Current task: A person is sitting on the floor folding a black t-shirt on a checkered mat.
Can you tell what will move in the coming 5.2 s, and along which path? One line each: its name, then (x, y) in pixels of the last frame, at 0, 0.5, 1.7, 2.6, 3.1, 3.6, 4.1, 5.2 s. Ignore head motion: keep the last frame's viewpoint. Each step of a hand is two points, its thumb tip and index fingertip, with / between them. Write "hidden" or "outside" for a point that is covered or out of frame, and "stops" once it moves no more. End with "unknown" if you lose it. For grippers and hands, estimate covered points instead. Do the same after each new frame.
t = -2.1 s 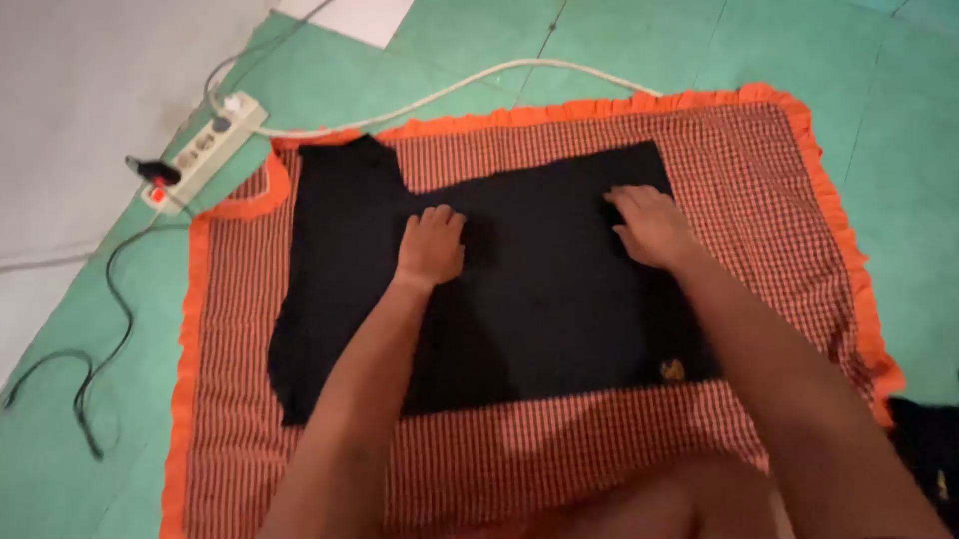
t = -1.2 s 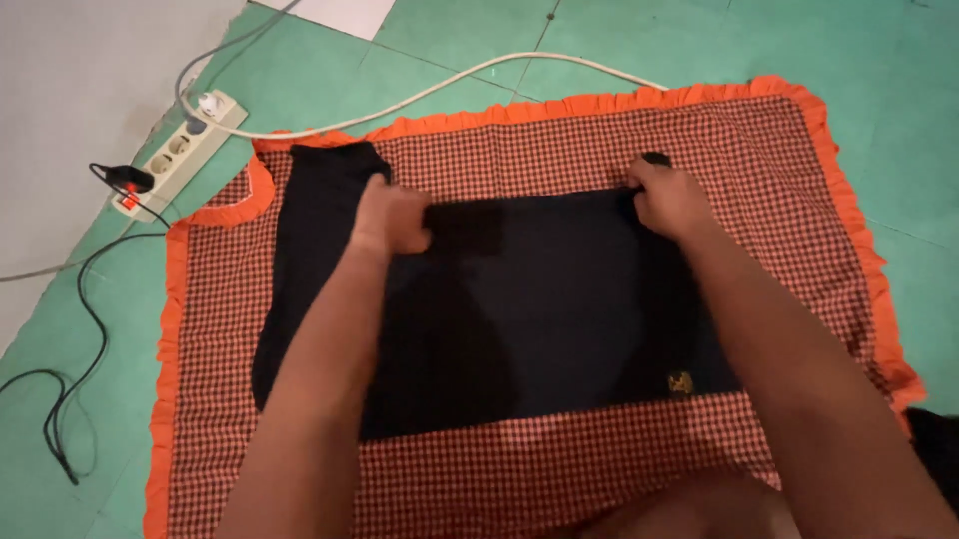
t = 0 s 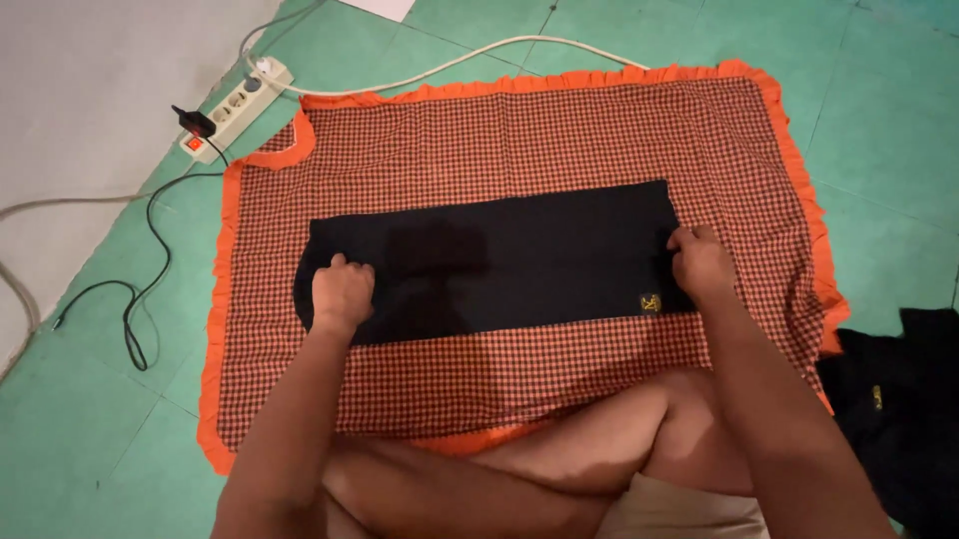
black t-shirt with yellow logo: (494, 265) (502, 264) (500, 270) (493, 268) (497, 267) (499, 267) (496, 267) (474, 270)
left hand: (366, 303)/(362, 284) (330, 281)/(328, 281) (314, 236)/(315, 224) (308, 242)/(305, 224) (293, 232)/(292, 227) (309, 245)/(315, 230) (301, 233)/(303, 230) (300, 246)/(299, 231)
right hand: (682, 252)/(674, 245) (530, 287)/(525, 273) (374, 313)/(348, 292) (365, 339)/(369, 334) (383, 363)/(373, 349) (384, 360)/(369, 341) (385, 355)/(374, 341) (344, 360)/(344, 358)

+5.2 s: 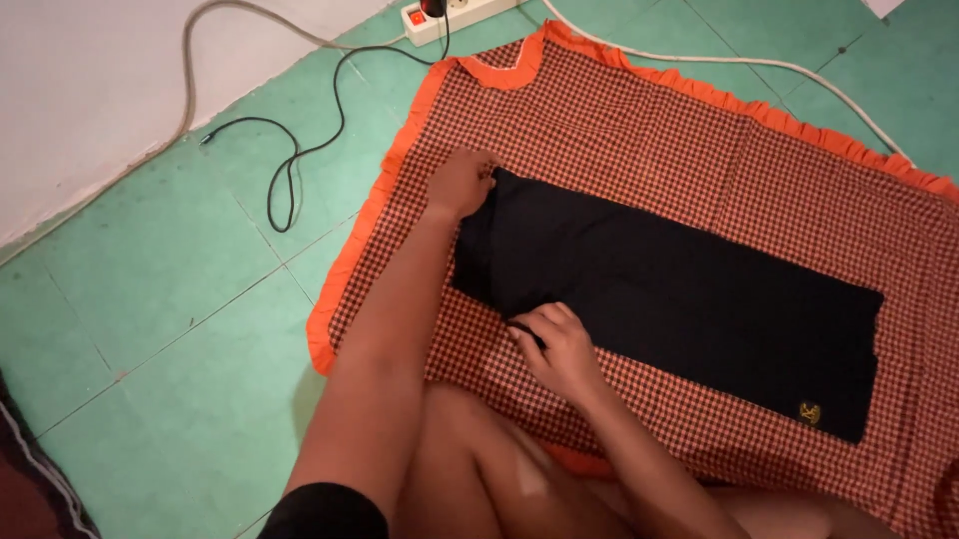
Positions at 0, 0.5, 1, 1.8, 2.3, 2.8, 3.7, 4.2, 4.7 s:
left hand: (490, 182)/(494, 166) (481, 173)/(487, 173) (609, 238)/(596, 225) (596, 269)/(612, 263) (596, 282)/(611, 275) (591, 276)/(601, 272) (484, 173)/(504, 166) (481, 159)/(490, 162) (612, 259)/(605, 239)
right hand: (514, 330)/(511, 327) (511, 349)/(507, 341) (707, 352)/(714, 335) (849, 358)/(862, 358) (863, 365)/(860, 358) (865, 367)/(859, 364) (679, 307)/(697, 268) (672, 313)/(697, 268) (797, 382)/(808, 353)

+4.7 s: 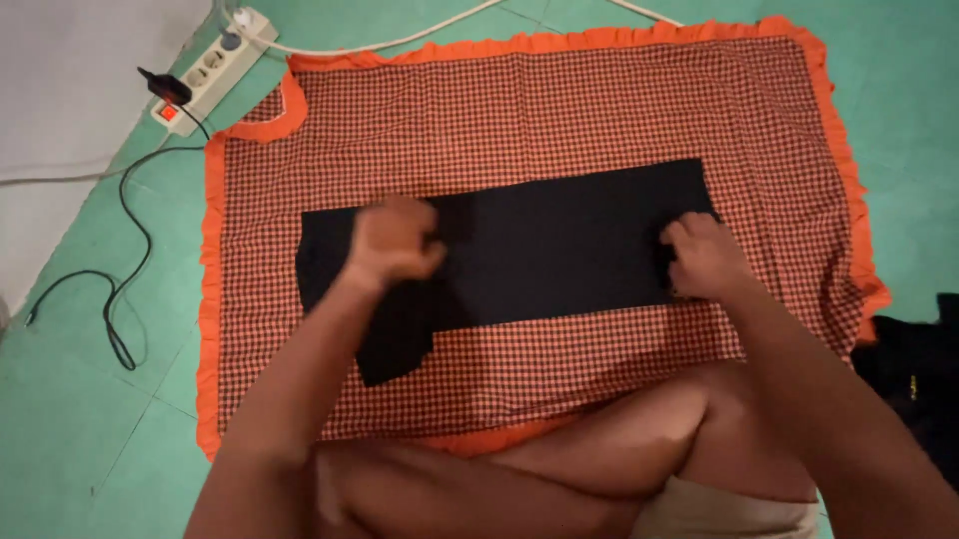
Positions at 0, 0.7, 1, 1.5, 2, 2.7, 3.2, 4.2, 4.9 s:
black t-shirt with yellow logo: (506, 256) (512, 255) (512, 254) (518, 252) (518, 252) (518, 252) (518, 252) (477, 259) (476, 263)
left hand: (440, 246)/(425, 230) (438, 267)/(443, 266) (439, 273)/(442, 274) (495, 252)/(492, 224) (564, 252)/(536, 198) (436, 233)/(432, 196) (267, 220)/(263, 209) (294, 225)/(299, 212) (302, 231)/(304, 205)
right hand: (673, 267)/(669, 237) (710, 248)/(704, 239) (706, 249)/(700, 246) (654, 225)/(666, 201) (670, 218)/(710, 177) (573, 240)/(601, 188) (573, 235)/(602, 183) (363, 386)/(362, 364) (402, 231)/(383, 223)

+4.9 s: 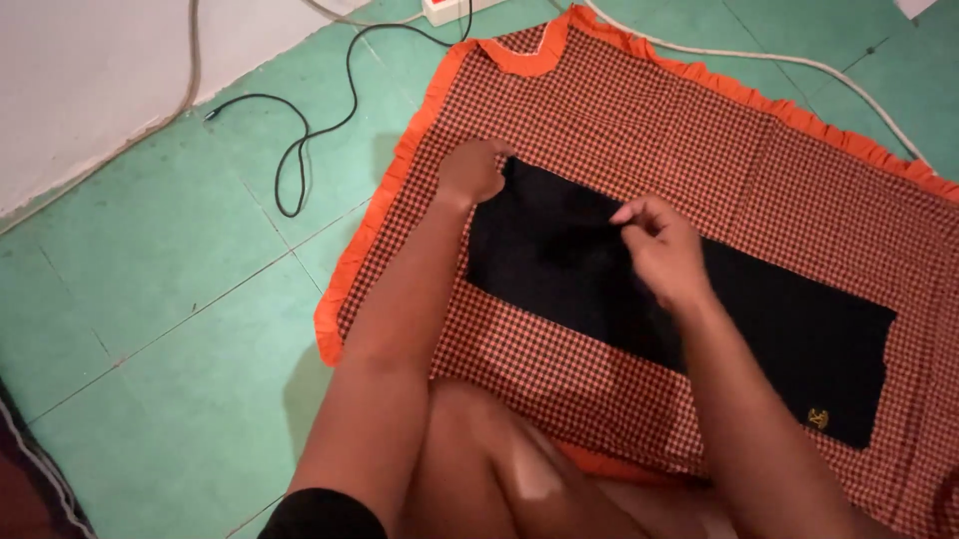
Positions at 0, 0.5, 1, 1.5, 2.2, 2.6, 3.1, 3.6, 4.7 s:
left hand: (499, 174)/(511, 150) (512, 176)/(517, 153) (506, 166)/(512, 162) (502, 178)/(513, 165) (513, 150)/(524, 145) (621, 302)/(629, 274) (617, 314)/(636, 295) (683, 324)/(682, 316) (682, 329)/(678, 323)
right hand: (629, 232)/(616, 215) (669, 211)/(658, 193) (576, 360)/(571, 351) (535, 357)/(531, 348) (593, 354)/(596, 337) (710, 332)/(714, 321) (716, 347)/(725, 334) (831, 393)/(840, 374) (860, 406)/(859, 387)

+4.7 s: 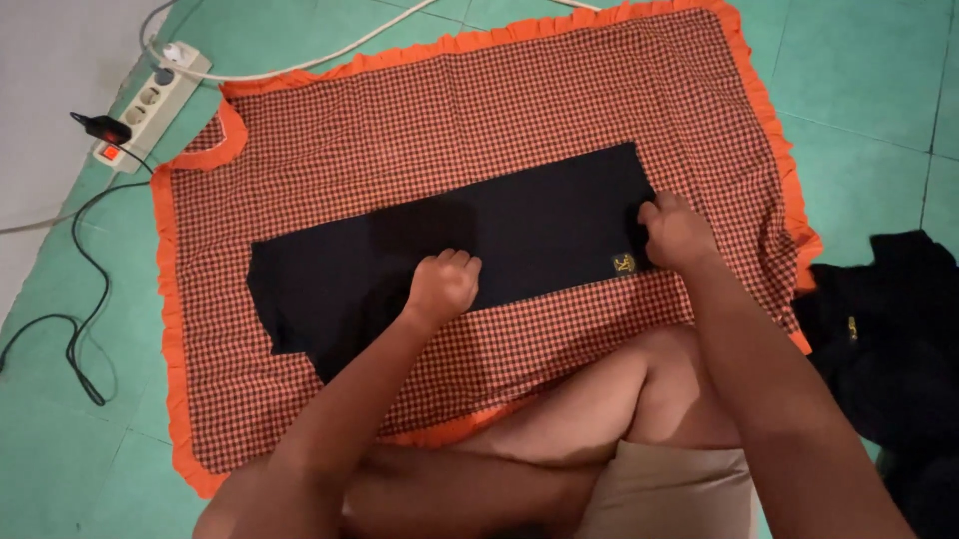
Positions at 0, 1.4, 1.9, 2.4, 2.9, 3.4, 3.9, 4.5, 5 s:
left hand: (472, 275)/(470, 271) (534, 237)/(515, 187) (529, 239)/(505, 196) (361, 261)/(339, 220) (419, 284)/(408, 263) (395, 285)/(397, 267) (302, 275)/(296, 247) (290, 261)/(302, 244) (311, 283)/(312, 280)
right hand: (654, 235)/(647, 219) (553, 218)/(568, 165) (544, 204)/(560, 157) (512, 243)/(528, 182) (639, 231)/(643, 208) (622, 241)/(623, 219) (395, 293)/(375, 241) (352, 387)/(356, 381) (349, 386)/(353, 381)

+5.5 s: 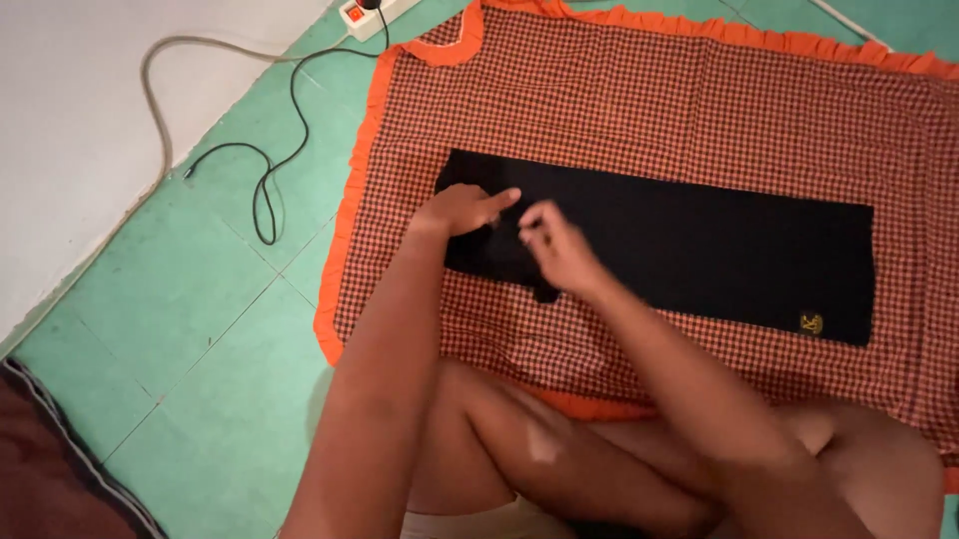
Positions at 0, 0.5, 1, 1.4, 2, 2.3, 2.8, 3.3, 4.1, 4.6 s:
left hand: (522, 194)/(496, 234) (504, 211)/(499, 195) (500, 214)/(511, 193) (470, 227)/(491, 209) (515, 186)/(505, 174) (498, 178)/(495, 166) (496, 188)/(485, 173) (490, 182)/(482, 174) (485, 199)/(480, 196) (477, 192)/(465, 206)
right hand: (527, 236)/(526, 222) (560, 233)/(540, 214) (565, 212)/(580, 192) (577, 255)/(590, 224) (560, 223)/(554, 206) (571, 235)/(556, 210) (554, 233)/(569, 205) (567, 223)/(566, 201) (562, 241)/(571, 194) (537, 255)/(561, 201)

